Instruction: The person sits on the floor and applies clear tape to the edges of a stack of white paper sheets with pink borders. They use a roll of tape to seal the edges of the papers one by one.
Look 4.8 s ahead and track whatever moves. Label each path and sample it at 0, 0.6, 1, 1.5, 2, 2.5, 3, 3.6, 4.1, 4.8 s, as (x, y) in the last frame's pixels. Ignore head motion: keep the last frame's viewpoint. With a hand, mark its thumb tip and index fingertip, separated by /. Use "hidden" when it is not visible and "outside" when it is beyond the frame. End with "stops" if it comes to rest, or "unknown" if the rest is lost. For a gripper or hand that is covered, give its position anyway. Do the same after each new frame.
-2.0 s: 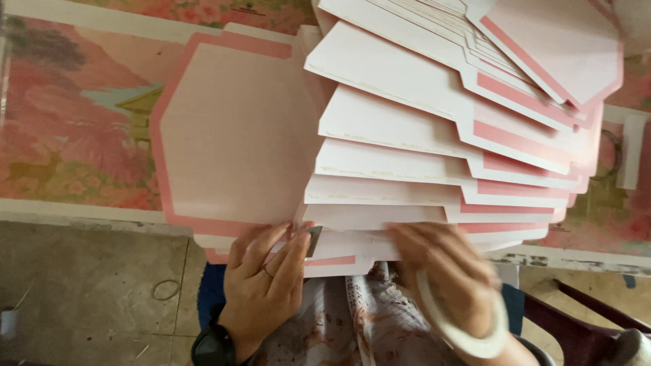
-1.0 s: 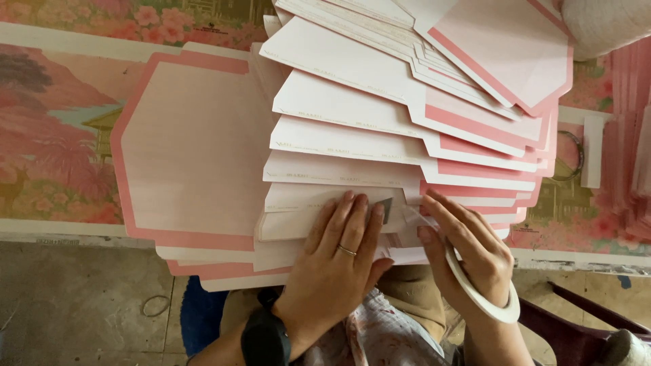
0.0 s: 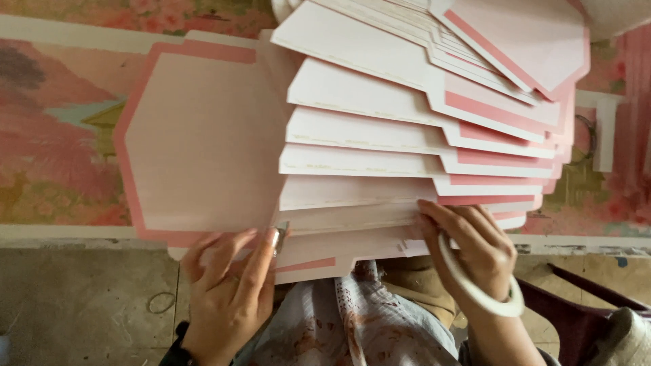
roll of white tape: (480, 277) (481, 261) (489, 311) (385, 295) (475, 280) (493, 263) (452, 307) (478, 280) (508, 284) (491, 319)
small metal cutter blade: (281, 236) (362, 224) (417, 216) (281, 249) (378, 233) (418, 233) (346, 215) (283, 240) (324, 234) (387, 226)
left hand: (272, 252)/(275, 234) (407, 275)/(439, 257) (407, 244)/(416, 210) (269, 269)/(269, 244) (362, 268)/(372, 239) (413, 266)/(418, 224) (329, 246)/(339, 219) (277, 258)/(269, 237) (415, 283)/(458, 268) (367, 241)/(383, 216)
right hand: (427, 219)/(424, 209) (422, 215)/(426, 201) (426, 247)/(420, 235) (324, 236)/(307, 223) (420, 217)/(421, 214) (432, 214)/(431, 191) (375, 250)/(367, 235) (422, 219)/(421, 208) (431, 229)/(442, 219) (408, 250)/(409, 243)

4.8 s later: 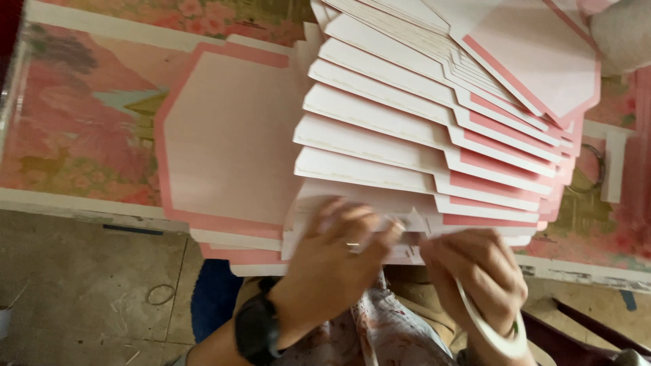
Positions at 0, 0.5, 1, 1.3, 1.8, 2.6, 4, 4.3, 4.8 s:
roll of white tape: (492, 320) (453, 262) (404, 282) (467, 299) (490, 292) (473, 335) (494, 268) (501, 304) (393, 288)
small metal cutter blade: (399, 226) (263, 194) (271, 242) (304, 237) (345, 232) (411, 225) hidden (424, 218) (299, 243)
left hand: (378, 239)/(395, 216) (278, 243)/(266, 190) (273, 262)/(267, 243) (286, 253)/(297, 231) (424, 276)/(453, 252) (392, 247)/(402, 215) (416, 268)/(430, 236) (428, 254)/(423, 213) (284, 265)/(291, 241)
right hand: (417, 251)/(419, 243) (379, 211)/(381, 194) (341, 231)/(321, 213) (408, 232)/(403, 213) (441, 246)/(436, 232) (405, 266)/(395, 255) (444, 227)/(440, 200) (439, 252)/(436, 245) (343, 235)/(324, 220)

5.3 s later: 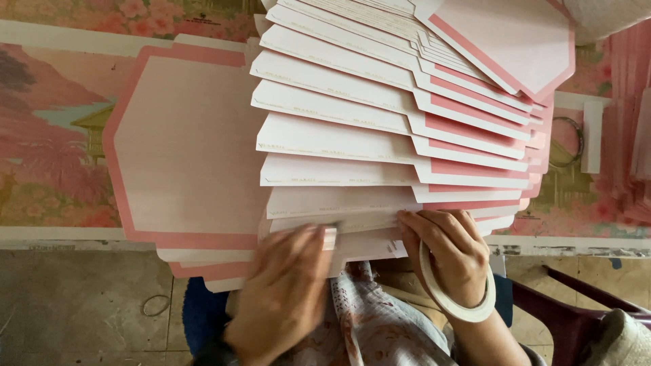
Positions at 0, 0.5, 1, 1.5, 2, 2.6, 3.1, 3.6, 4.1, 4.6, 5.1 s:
roll of white tape: (458, 281) (472, 252) (446, 351) (391, 295) (458, 285) (489, 270) (389, 299) (462, 283) (494, 304) (489, 273) (379, 298)
small metal cutter blade: (331, 236) (352, 229) (376, 222) (256, 246) (368, 233) (389, 207) (255, 236) (269, 244) (328, 226) (387, 208) (252, 248)
left hand: (328, 267)/(325, 237) (389, 269)/(409, 242) (355, 245)/(368, 215) (251, 267)/(254, 246) (353, 268)/(363, 235) (398, 256)/(387, 210) (259, 264)/(254, 240) (266, 262)/(259, 243) (420, 304)/(441, 290) (401, 253)/(384, 206) (251, 270)/(243, 249)
right hand: (407, 222)/(403, 216) (430, 209)/(411, 192) (373, 290)/(370, 286) (346, 242)/(324, 224) (403, 224)/(402, 215) (426, 224)/(417, 202) (327, 243)/(308, 229) (410, 219)/(408, 205) (433, 243)/(430, 226) (430, 222)/(426, 203) (319, 243)/(299, 232)

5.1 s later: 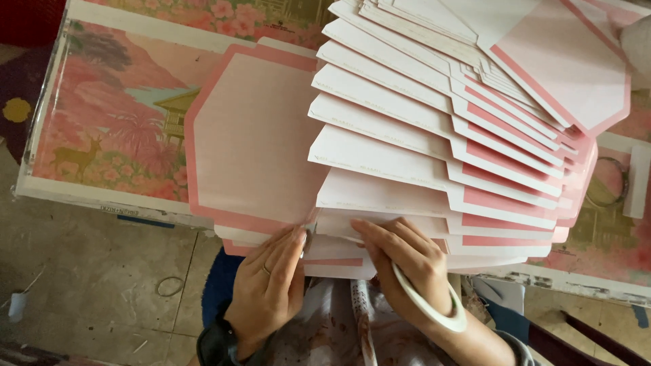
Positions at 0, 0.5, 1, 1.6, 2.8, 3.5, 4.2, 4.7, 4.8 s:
roll of white tape: (429, 298) (503, 298) (580, 316) (524, 346) (526, 314) (519, 347) (500, 302) (527, 319) (549, 325)
small metal cutter blade: (308, 236) (328, 238) (384, 231) (451, 224) hidden (454, 226) (325, 236) (380, 231) (391, 230)
left hand: (302, 256)/(303, 234) (316, 250)/(324, 235) (447, 292)/(450, 268) (446, 259)/(449, 218) (449, 292)/(492, 276) (442, 252)/(451, 222) (311, 247)/(321, 229) (459, 300)/(494, 278) (446, 297)/(485, 280)
right hand: (374, 239)/(358, 226) (460, 237)/(458, 226) (526, 268)/(505, 239) (451, 283)/(447, 274) (483, 269)/(470, 242) (456, 272)/(451, 265) (448, 236)/(448, 225) (479, 262)/(474, 243) (490, 254)/(486, 239)

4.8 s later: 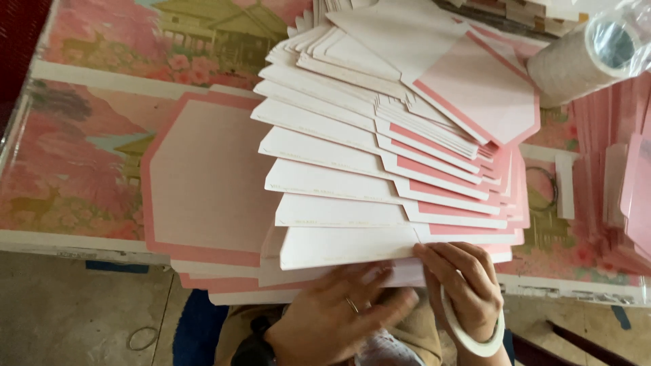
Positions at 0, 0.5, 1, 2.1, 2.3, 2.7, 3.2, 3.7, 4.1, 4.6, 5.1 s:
roll of white tape: (472, 320) (449, 316) (346, 304) (445, 295) hidden hidden hidden hidden hidden hidden hidden
small metal cutter blade: (333, 247) (382, 238) (266, 263) (340, 243) (358, 238) (379, 248) (359, 241) (334, 231) (281, 236) (283, 240) (285, 241)
left hand: (382, 305)/(409, 284) (384, 270)/(381, 233) (257, 284)/(254, 259) (382, 297)/(393, 261) (357, 283)/(356, 241) (376, 279)/(380, 245) (343, 273)/(353, 240) (312, 268)/(325, 233) (268, 266)/(270, 235) (270, 263)/(275, 238) (279, 262)/(276, 239)
right hand: (420, 261)/(414, 247) (397, 272)/(385, 260) (300, 254)/(284, 240) (410, 253)/(400, 238) (401, 243)/(396, 221) (417, 230)/(419, 220) (414, 216)/(414, 210) (402, 216)/(399, 210) stops

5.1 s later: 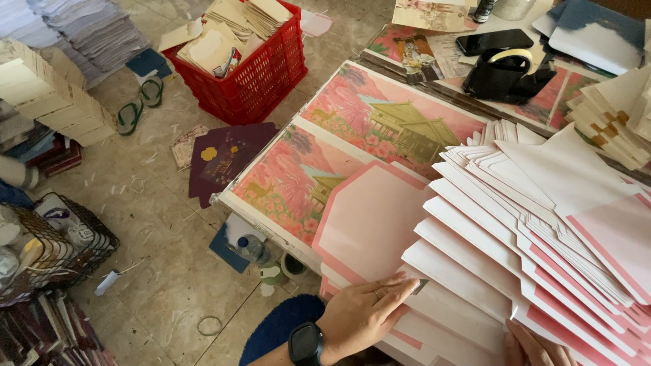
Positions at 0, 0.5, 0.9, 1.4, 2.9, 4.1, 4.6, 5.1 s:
small metal cutter blade: (419, 287) (419, 286) (418, 286) (397, 281) hidden (403, 295) (454, 314) (510, 334)
left hand: (404, 302)/(416, 281) (405, 303)/(416, 280) (404, 303)/(416, 280) (387, 299)/(395, 274) outside/(517, 353) (393, 308)/(403, 288) outside/(520, 363) outside/(511, 324)
right hand: (511, 332)/(511, 324) (512, 331)/(511, 324) (510, 331)/(510, 323) (503, 337)/(503, 321) (516, 337)/(521, 325) (517, 346)/(513, 334) (534, 362)/(530, 346) (519, 365)/(518, 351)

